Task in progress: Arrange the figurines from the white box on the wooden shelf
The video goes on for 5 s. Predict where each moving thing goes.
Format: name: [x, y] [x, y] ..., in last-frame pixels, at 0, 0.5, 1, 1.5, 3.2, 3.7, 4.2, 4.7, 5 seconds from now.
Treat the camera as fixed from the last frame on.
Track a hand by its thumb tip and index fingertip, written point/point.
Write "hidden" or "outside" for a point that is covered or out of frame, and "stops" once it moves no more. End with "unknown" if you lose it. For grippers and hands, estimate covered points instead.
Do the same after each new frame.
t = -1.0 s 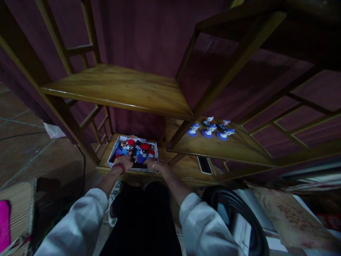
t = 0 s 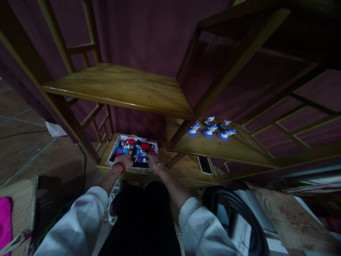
white and purple figurine with round base: [141, 159] [141, 159] [142, 158] [141, 159] [145, 158] [146, 157] [146, 157] [151, 166] [155, 177]
left hand: [136, 158]/[131, 161] [135, 159]/[131, 161] [135, 158]/[132, 162] [140, 157]/[140, 157] [141, 160]/[141, 157] [142, 156]/[143, 157] [143, 158]/[142, 156] [145, 166]/[143, 164] [145, 173]/[144, 171]

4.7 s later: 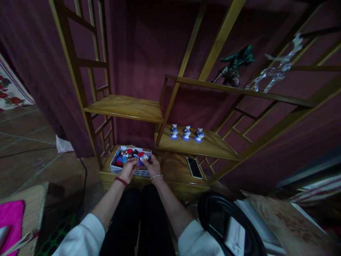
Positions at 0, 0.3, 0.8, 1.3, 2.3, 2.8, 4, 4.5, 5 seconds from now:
white and purple figurine with round base: [143, 159] [144, 160] [144, 165] [149, 172] [151, 175] [154, 176] [168, 171] [171, 167] [169, 162]
left hand: [140, 161]/[138, 160] [139, 162]/[138, 161] [136, 165]/[138, 163] [141, 170]/[143, 169] [144, 172]/[147, 172] [147, 173]/[151, 175] [161, 166]/[168, 171] [164, 162]/[169, 166] [162, 159]/[166, 162]
right hand: [143, 159]/[144, 154] [145, 161]/[146, 155] [146, 167]/[147, 158] [150, 175]/[151, 163] [154, 180]/[152, 167] [156, 182]/[153, 170] [173, 175]/[169, 166] [175, 170]/[171, 161] [172, 164]/[170, 157]

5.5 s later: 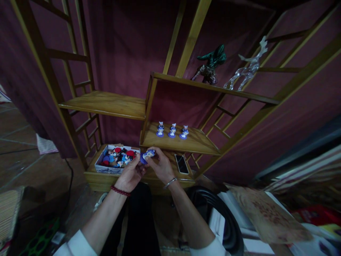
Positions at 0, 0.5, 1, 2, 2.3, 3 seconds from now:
white and purple figurine with round base: [148, 155] [146, 156] [147, 157] [151, 162] [155, 166] [158, 163]
left hand: [140, 154]/[143, 156] [139, 156]/[141, 156] [140, 158]/[141, 157] [147, 164]/[147, 163] [152, 167]/[153, 168] [155, 163]/[157, 163]
right hand: [148, 157]/[148, 151] [146, 157]/[146, 151] [148, 158]/[147, 151] [153, 164]/[148, 157] [158, 169]/[151, 161] [160, 165]/[157, 157]

